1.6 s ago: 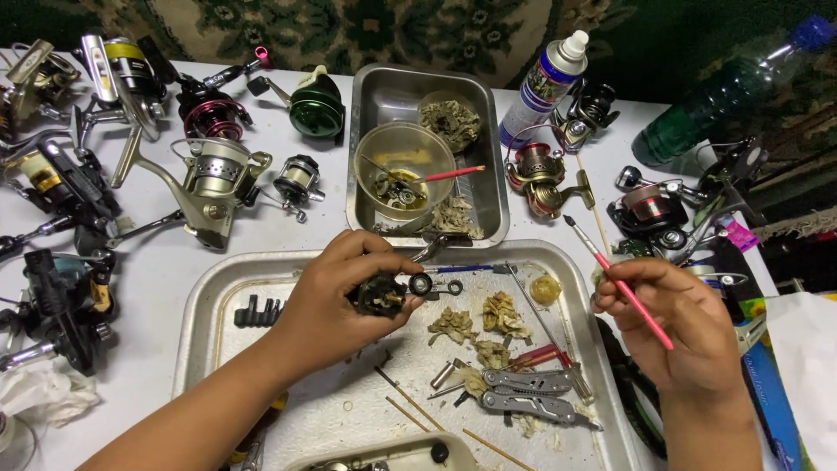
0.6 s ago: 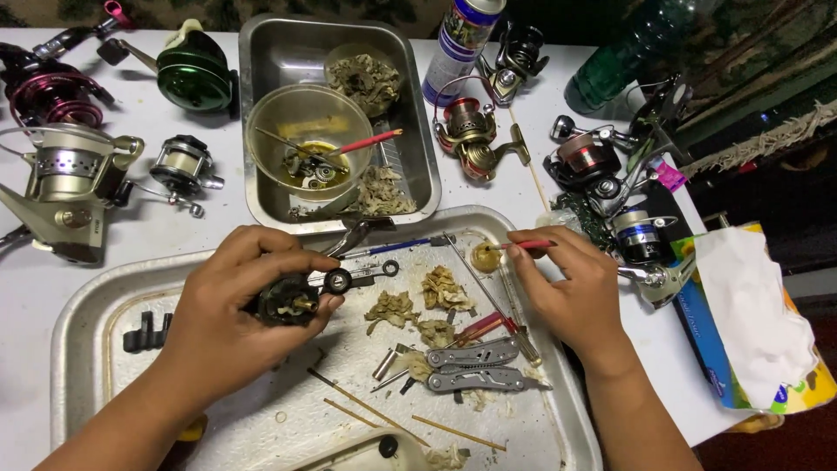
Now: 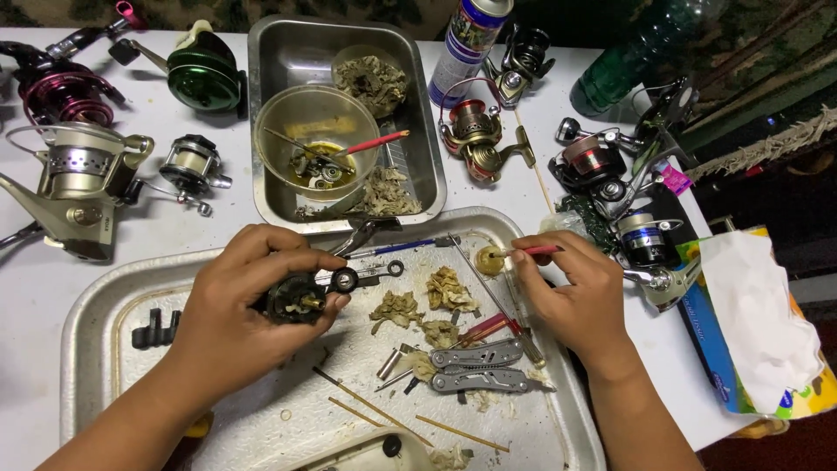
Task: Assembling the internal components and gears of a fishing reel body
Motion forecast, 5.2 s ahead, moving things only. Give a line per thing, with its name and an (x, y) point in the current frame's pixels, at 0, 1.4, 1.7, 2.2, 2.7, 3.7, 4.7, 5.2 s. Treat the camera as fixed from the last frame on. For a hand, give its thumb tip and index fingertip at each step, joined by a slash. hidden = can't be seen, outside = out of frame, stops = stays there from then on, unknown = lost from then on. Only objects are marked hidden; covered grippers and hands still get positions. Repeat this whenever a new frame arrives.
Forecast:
pink-handled paintbrush: (527, 251) (454, 269) (450, 275) (440, 281) (442, 284) (431, 302) (425, 316) (422, 324)
black fishing reel body: (294, 300) (304, 302) (303, 303) (304, 304) (305, 304) (315, 305) stops
left hand: (342, 303)/(340, 263) (347, 308)/(342, 269) (346, 309)/(342, 269) (348, 309)/(340, 272) (349, 310)/(342, 270) (339, 322)/(345, 271) (335, 321)/(345, 267) (331, 318)/(344, 269)
right hand: (515, 252)/(513, 250) (438, 275)/(439, 262) (432, 281)/(433, 268) (421, 284)/(422, 276) (421, 285)/(425, 275) (403, 298)/(410, 291) (400, 313)/(395, 302) (398, 324)/(391, 318)

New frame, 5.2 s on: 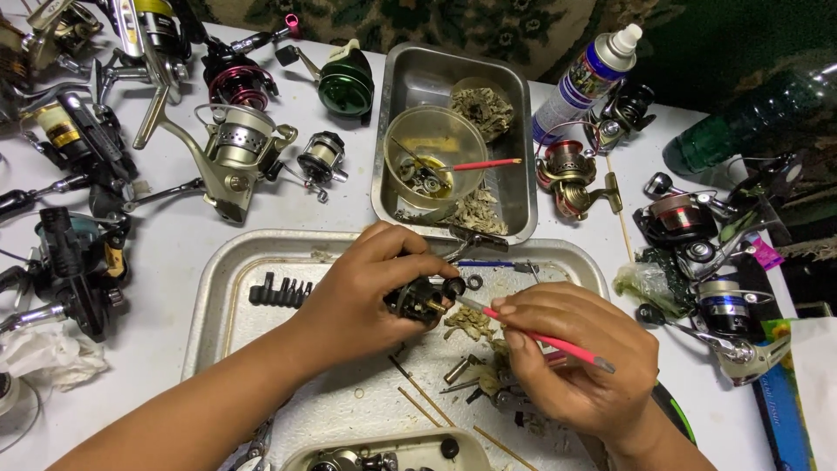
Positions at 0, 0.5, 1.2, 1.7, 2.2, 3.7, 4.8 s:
pink-handled paintbrush: (535, 332) (542, 329) (569, 285) (522, 288) (539, 324) (501, 272) (477, 301)
black fishing reel body: (416, 298) (416, 299) (401, 275) (408, 286) (423, 299) (416, 292) (406, 298)
small round black bearing: (452, 287) (454, 288) (447, 270) (458, 290) (475, 314) (445, 304) (425, 312)
left hand: (424, 313)/(453, 270) (426, 314)/(453, 269) (444, 293)/(446, 254) (455, 307)/(458, 276) (471, 326)/(475, 302) (447, 335)/(447, 274) (421, 298)/(458, 271)
right hand: (513, 327)/(504, 320) (518, 322)/(514, 313) (536, 317)/(532, 302) (468, 322)/(477, 307) (478, 340)/(484, 339) (459, 325)/(479, 306) (434, 329)/(456, 333)

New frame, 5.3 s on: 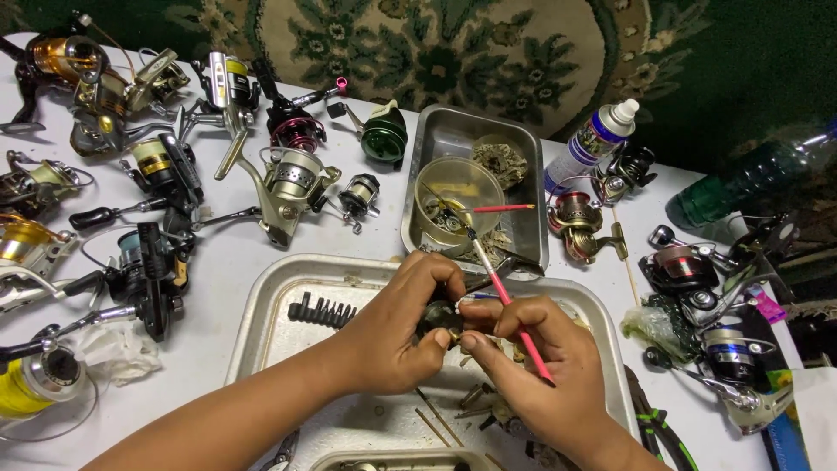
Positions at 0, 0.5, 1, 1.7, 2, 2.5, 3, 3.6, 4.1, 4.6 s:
pink-handled paintbrush: (509, 305) (510, 306) (512, 285) (526, 281) (641, 311) (714, 317) (634, 327) (636, 329) (652, 340) (583, 318)
black fishing reel body: (441, 318) (443, 321) (444, 304) (447, 300) (445, 273) (446, 267) (462, 288) (468, 303) (471, 310) (472, 312)
small round black bearing: hidden hidden hidden hidden hidden hidden hidden (473, 298) (485, 307) (488, 311)
left hand: (447, 328)/(460, 296) (436, 347)/(453, 305) (450, 317)/(461, 285) (457, 318)/(472, 286) (452, 281)/(469, 262) (446, 265)/(464, 247) (462, 322)/(476, 272) (465, 333)/(475, 288) (473, 341)/(488, 289) (476, 345)/(492, 293)
right hand: (470, 343)/(497, 340) (471, 345)/(498, 345) (471, 325)/(498, 319) (483, 314)/(500, 302) (623, 327)/(615, 292) (727, 312)/(692, 306) (623, 323)/(612, 325) (636, 325)/(624, 326) (651, 338)/(626, 343) (583, 309)/(556, 314)

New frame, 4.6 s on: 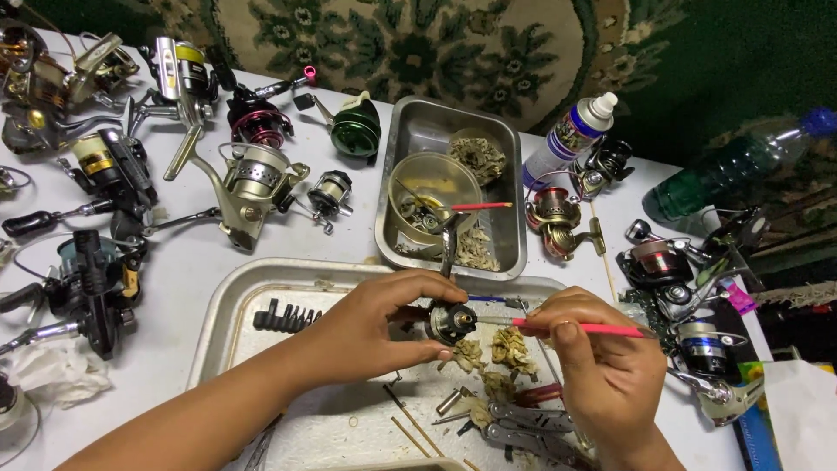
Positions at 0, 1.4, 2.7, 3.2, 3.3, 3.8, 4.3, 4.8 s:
pink-handled paintbrush: (560, 326) (555, 340) (549, 349) (549, 359) (546, 359) (554, 375) (516, 403) (562, 354)
right hand: (560, 317)/(532, 321) (545, 334)/(522, 330) (538, 339)/(514, 345) (536, 352)/(515, 341) (533, 352)/(514, 344) (545, 373)/(521, 358) (493, 417)/(493, 384) (554, 355)/(532, 345)

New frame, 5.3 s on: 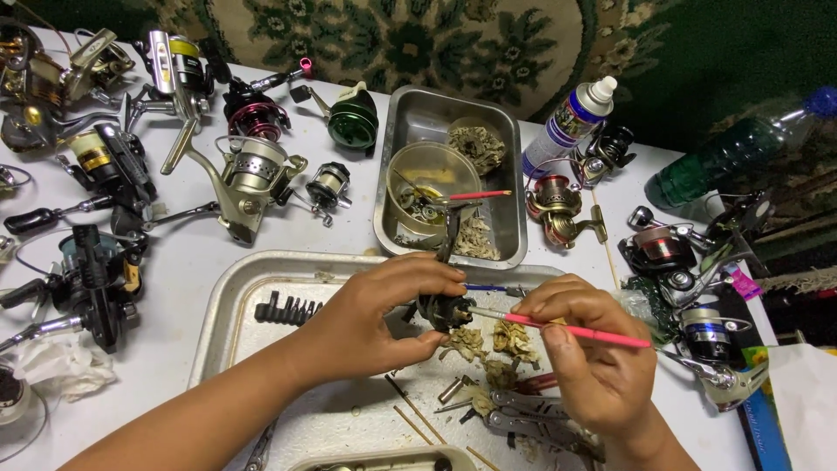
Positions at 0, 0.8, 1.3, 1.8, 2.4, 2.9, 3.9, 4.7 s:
pink-handled paintbrush: (556, 327) (520, 362) (529, 367) (558, 327) (598, 313) (569, 308) (557, 303) (654, 360)
black fishing reel body: (442, 309) (439, 307) (440, 308) (443, 309) (438, 287) (438, 286) (437, 296) (445, 309)
small round black bearing: (460, 310) (458, 305) (459, 307) (462, 308) (444, 278) (447, 279) (448, 291) (458, 307)
left hand: (442, 339)/(464, 291) (437, 330)/(457, 289) (439, 331)/(460, 291) (439, 329)/(461, 294) (436, 319)/(446, 269) (439, 318)/(448, 267) (441, 330)/(451, 276) (451, 345)/(462, 287)
right hand: (548, 327)/(536, 316) (510, 369)/(509, 362) (519, 374)/(517, 367) (549, 330)/(548, 320) (604, 316)/(609, 307) (571, 307)/(571, 303) (558, 307)/(557, 302) (634, 357)/(633, 343)

